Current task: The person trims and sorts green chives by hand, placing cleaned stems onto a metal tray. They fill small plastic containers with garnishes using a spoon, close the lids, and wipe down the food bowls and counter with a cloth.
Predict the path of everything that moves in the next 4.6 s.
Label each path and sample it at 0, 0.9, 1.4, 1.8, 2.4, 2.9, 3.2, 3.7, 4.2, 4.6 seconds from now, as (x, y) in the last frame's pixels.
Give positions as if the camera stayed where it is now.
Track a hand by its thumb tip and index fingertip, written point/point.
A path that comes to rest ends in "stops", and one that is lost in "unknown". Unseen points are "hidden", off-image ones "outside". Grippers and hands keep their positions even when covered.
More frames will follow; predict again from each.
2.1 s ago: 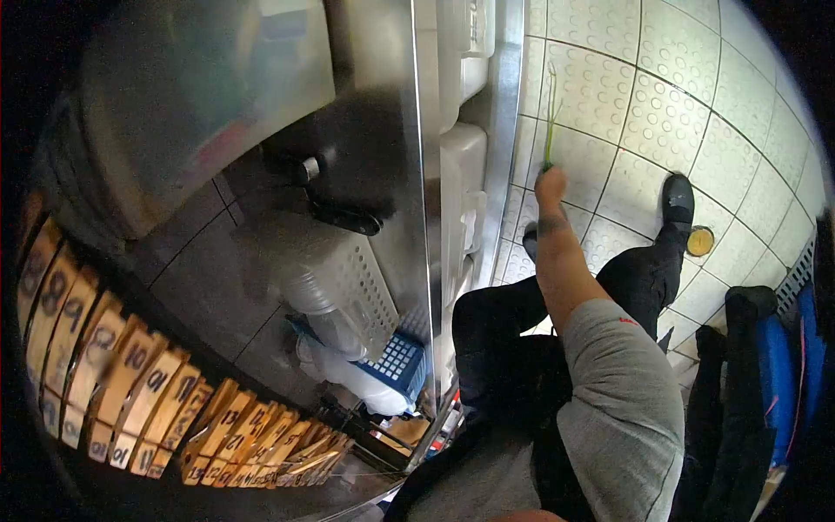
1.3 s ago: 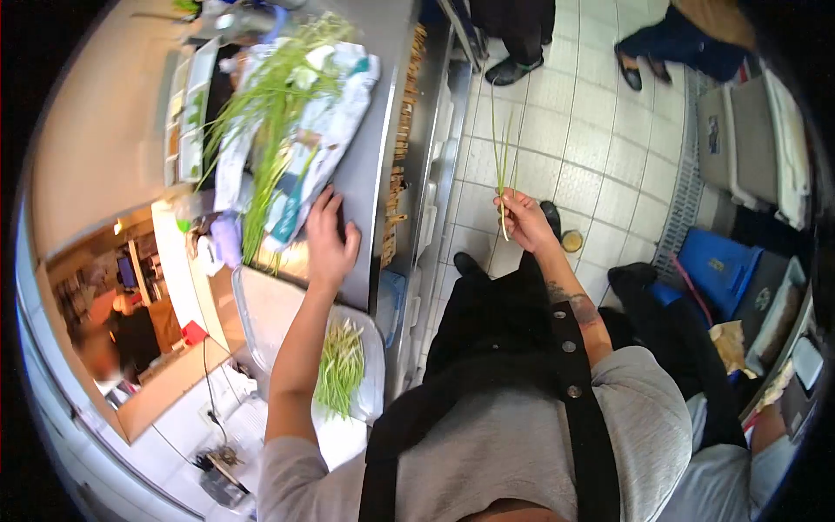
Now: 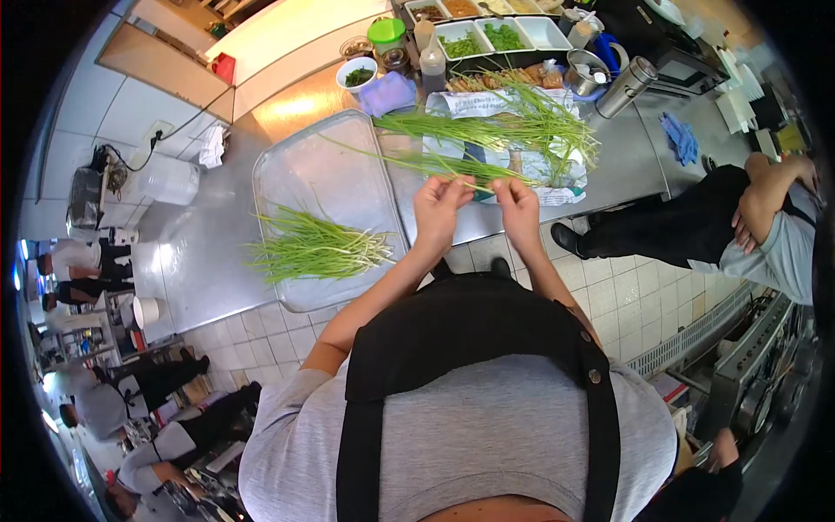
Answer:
small bunch of green chives: (420, 168) (474, 182) (485, 194) (473, 190) (466, 156) (457, 159) (459, 163) (459, 167) (462, 177) (457, 166)
left hand: (457, 179)/(461, 180) (485, 202)/(473, 187) (486, 217)/(484, 217) (479, 213)/(482, 215) (493, 153)/(490, 146) (484, 158)/(479, 147) (486, 156)/(480, 147) (476, 156)/(469, 159) (476, 173)/(477, 167) (484, 167)/(480, 161)
right hand: (499, 182)/(493, 187) (530, 200)/(527, 187) (553, 127)/(550, 119) (513, 176)/(515, 170) (511, 152)/(506, 152) (534, 127)/(528, 120) (499, 158)/(496, 160) (504, 165)/(503, 160) (500, 168)/(497, 175) (504, 173)/(503, 175)

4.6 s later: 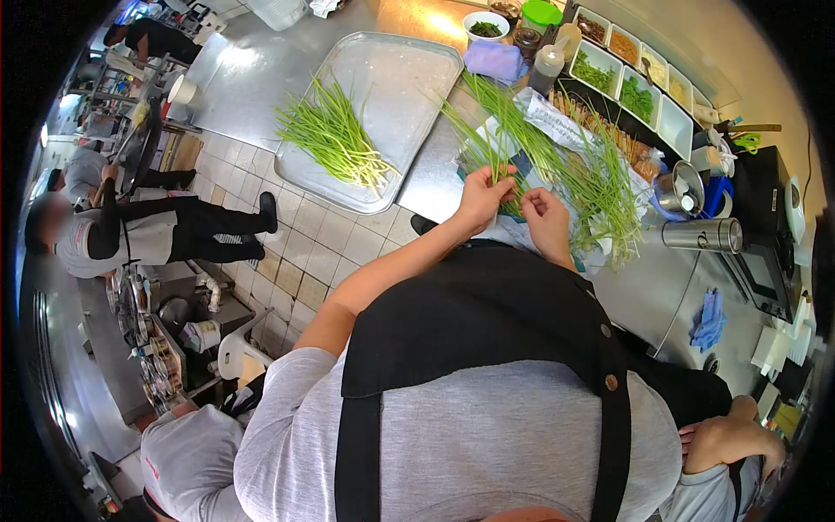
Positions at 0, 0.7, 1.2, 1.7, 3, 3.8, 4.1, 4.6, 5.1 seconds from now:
small bunch of green chives: (491, 159) (459, 153) (482, 167) (466, 149) (486, 159) (489, 166) (473, 164) (475, 156) (475, 144)
left hand: (512, 180)/(514, 172) (470, 170)/(471, 165) (489, 175)/(497, 177) (479, 163)/(482, 152) (507, 173)/(507, 173) (509, 180)/(512, 182) (486, 170)/(496, 171) (493, 168)/(491, 160) (493, 160)/(489, 140)
right hand: (526, 200)/(524, 200) (572, 197)/(579, 186) (517, 208)/(521, 207) (538, 201)/(545, 201) (521, 191)/(526, 184) (524, 186)/(520, 188) (537, 185)/(534, 189) (520, 205)/(518, 200) (542, 187)/(538, 190)

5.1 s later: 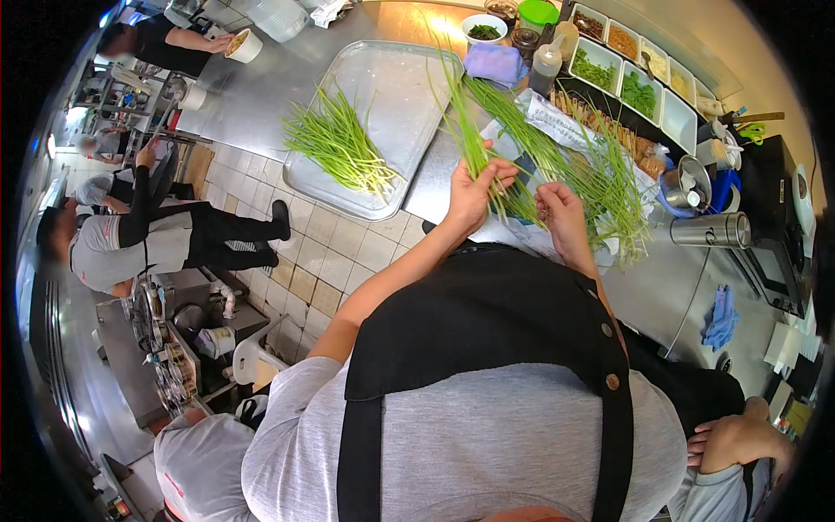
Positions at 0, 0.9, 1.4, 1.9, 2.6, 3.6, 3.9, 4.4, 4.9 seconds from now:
small bunch of green chives: (475, 149) (437, 142) (336, 141) (345, 131) hidden hidden hidden hidden hidden
long green chive stem: hidden hidden hidden hidden (519, 142) (478, 142) (499, 142) (425, 124) (501, 147)
left hand: (493, 164)/(489, 144) (458, 162)/(454, 146) (353, 155)/(334, 160) (372, 145)/(331, 132) (494, 170)/(497, 167) (519, 175)/(508, 179) (517, 172)/(516, 172) (455, 132)/(457, 144) (504, 154)/(514, 153)
right hand: (544, 189)/(540, 192) (654, 207)/(662, 198) (540, 211)/(546, 206) (540, 209)/(545, 208) (533, 181)/(524, 179) (521, 187)/(525, 183) (521, 178)/(518, 180) (557, 170)/(550, 177) (523, 188)/(524, 191)

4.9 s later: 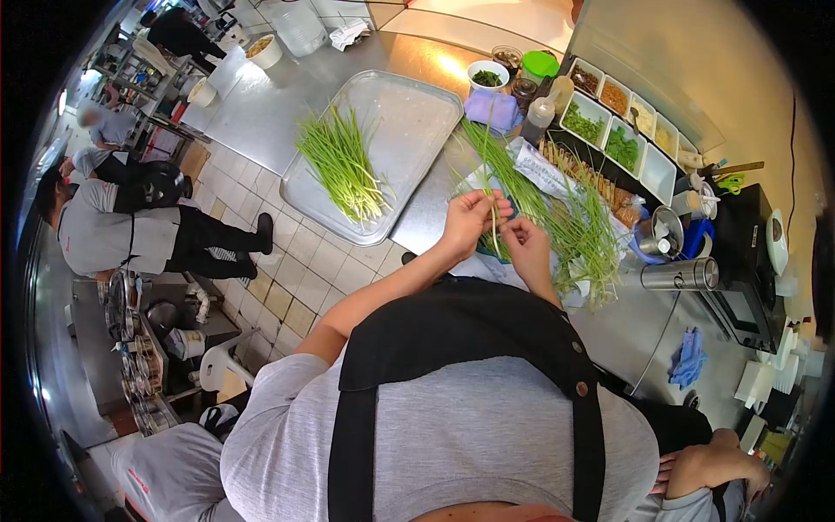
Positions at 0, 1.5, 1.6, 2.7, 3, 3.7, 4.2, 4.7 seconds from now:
long green chive stem: (489, 189) (520, 207) (521, 212) (487, 229) (428, 182) (371, 157) (390, 147) (388, 148)
light blue wiping cloth: (688, 359) (688, 359) (688, 359) (688, 359) (688, 359) (689, 358) (630, 359) (522, 334)
left hand: (491, 196)/(500, 196) (518, 234)/(522, 234) (517, 237)/(522, 236) (511, 234)/(511, 234) (463, 210)/(465, 204) (369, 169)/(366, 167) (398, 203)/(401, 207) (457, 282)/(469, 294)
right hand: (504, 228)/(505, 231) (549, 219)/(555, 215) (537, 213)/(541, 211) (550, 219)/(555, 219) (586, 250)/(590, 250) (684, 353)/(690, 356) (641, 356)/(648, 356) (526, 316)/(531, 318)

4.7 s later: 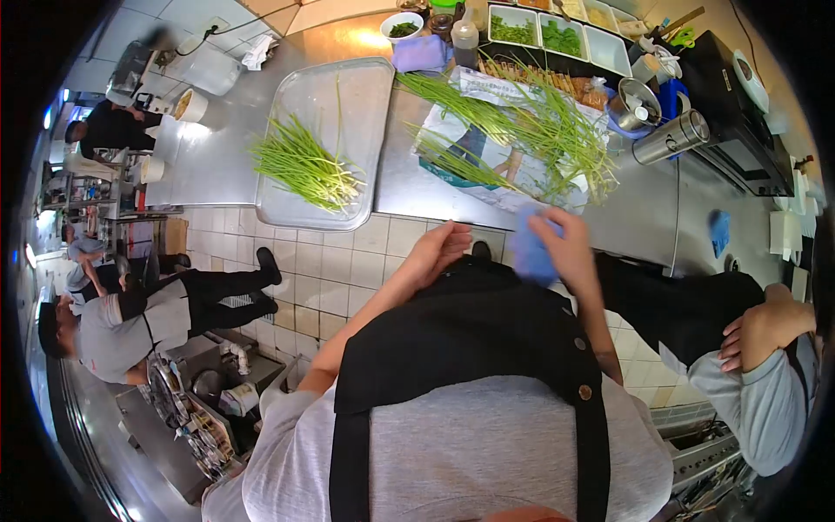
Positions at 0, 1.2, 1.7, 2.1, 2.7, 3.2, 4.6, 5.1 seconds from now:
light blue wiping cloth: (532, 245) (444, 239) (652, 236) (648, 201) (672, 196) stops
small clear cup with hinged lid: hidden hidden hidden hidden hidden hidden (483, 105) (424, 103)
spare clear plastic cup: hidden hidden hidden hidden hidden hidden (497, 105) (630, 183)
left hand: (451, 223)/(468, 230) (353, 289)/(361, 284) (390, 279)/(389, 283) (403, 268)/(399, 275) (400, 277)/(398, 283) (379, 267)/(381, 275) (478, 114)/(489, 102) (425, 119)/(422, 97)
right hand: (529, 226)/(535, 227) (459, 232)/(456, 221) (673, 224)/(678, 229) (648, 209)/(654, 205) (749, 108)/(755, 110) unknown

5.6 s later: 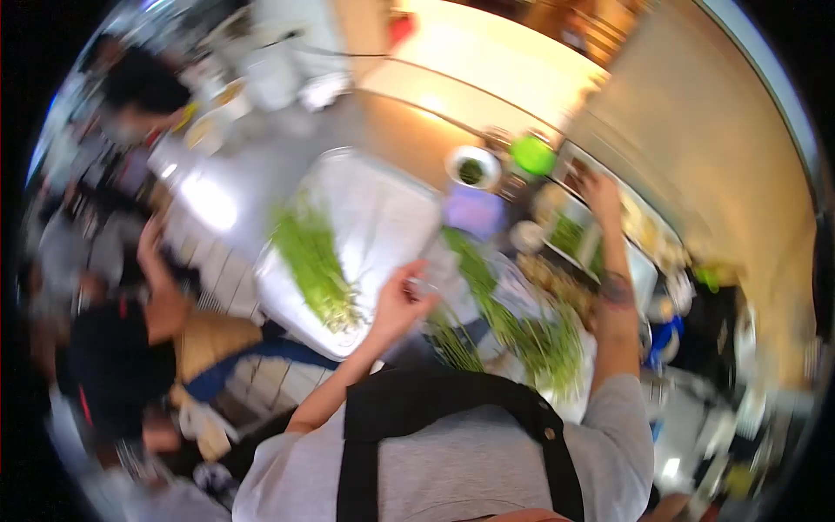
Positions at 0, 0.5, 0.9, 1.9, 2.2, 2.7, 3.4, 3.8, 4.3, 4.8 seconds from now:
small clear cup with hinged lid: (419, 284) (413, 261) (441, 187) (562, 150) (567, 156) (578, 163) (590, 201) (550, 300) (554, 284) (557, 273)
small metal garnish spoon: hidden hidden (588, 176) (581, 185) (594, 181) (610, 169) (587, 188) stops
small metal herb spoon: hidden hidden hidden hidden hidden hidden hidden (593, 228) (585, 240) (575, 247)
left hand: (436, 299)/(427, 265) (429, 273)/(420, 240) (451, 201)/(448, 164) (563, 160)/(567, 138) (564, 167)/(574, 145) (576, 174)/(581, 145) (594, 223)/(592, 187) (546, 314)/(557, 289) (551, 298)/(560, 274) (558, 285)/(560, 255)
right hand: (580, 179)/(588, 179) (598, 169)/(598, 171) (605, 181)/(603, 178) (588, 193)/(586, 195) (608, 185)/(604, 188) (624, 172)/(627, 175) (588, 251)/(589, 250) (602, 232)/(602, 232) (592, 244)/(594, 244) (583, 250)/(582, 252)

